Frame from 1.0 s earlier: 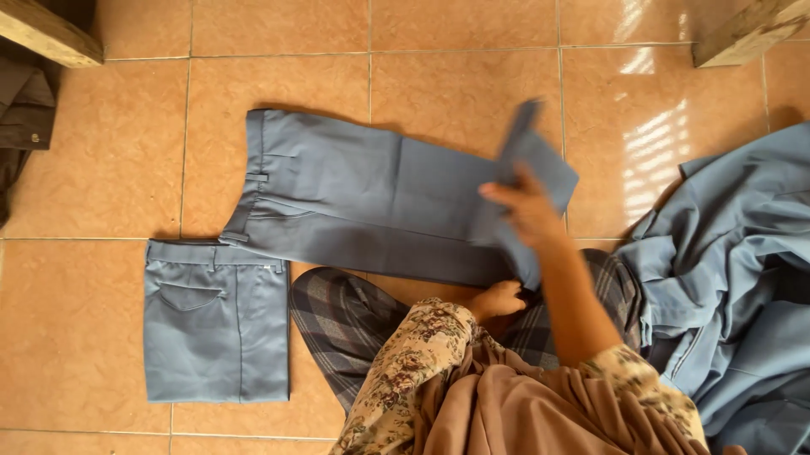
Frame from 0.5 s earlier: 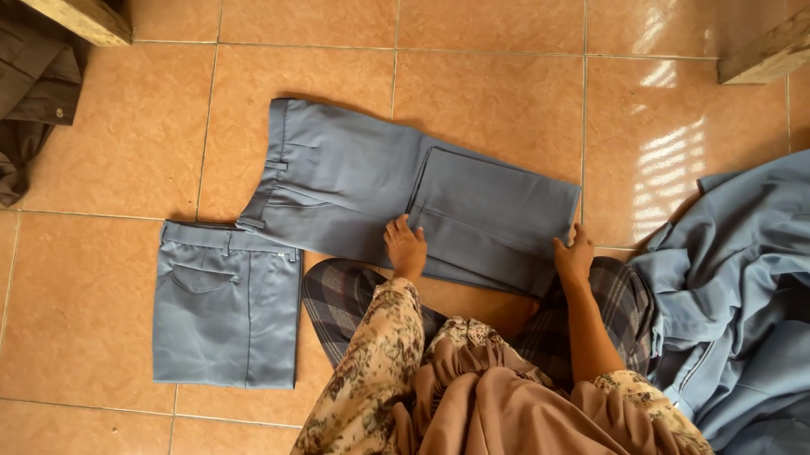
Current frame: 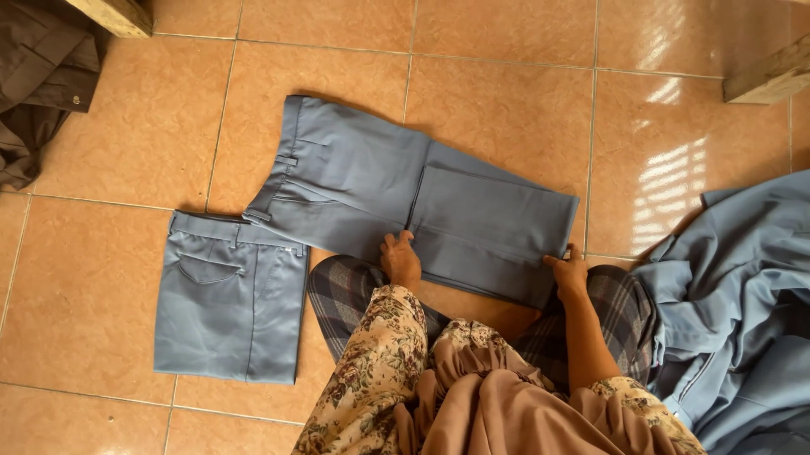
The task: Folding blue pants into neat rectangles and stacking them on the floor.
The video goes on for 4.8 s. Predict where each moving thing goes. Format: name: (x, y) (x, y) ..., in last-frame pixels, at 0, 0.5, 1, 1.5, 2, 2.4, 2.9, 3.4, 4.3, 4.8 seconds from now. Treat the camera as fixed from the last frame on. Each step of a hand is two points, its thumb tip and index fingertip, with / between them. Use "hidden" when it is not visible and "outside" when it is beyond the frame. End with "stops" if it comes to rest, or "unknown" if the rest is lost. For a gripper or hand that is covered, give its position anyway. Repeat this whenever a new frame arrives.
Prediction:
blue pants: (415, 205) (477, 207) (450, 222) (473, 215) (465, 203) (428, 220) (465, 196) (467, 193) (260, 256) (257, 305)
left hand: (407, 250)/(410, 238) (467, 285)/(467, 247) (500, 320)/(484, 315) (425, 263)/(424, 258) (429, 246)/(402, 241) (422, 247)/(402, 234) (484, 241)/(478, 240) (450, 251)/(430, 247) (239, 338)/(204, 321) (264, 383)/(242, 391)
right hand: (546, 254)/(568, 242) (607, 247)/(611, 218) (433, 235)/(452, 203) (452, 269)/(469, 233) (466, 281)/(489, 234) (483, 281)/(464, 242) (491, 254)/(482, 250) (500, 242)/(492, 244) (336, 165)/(349, 144) (315, 256)/(333, 235)

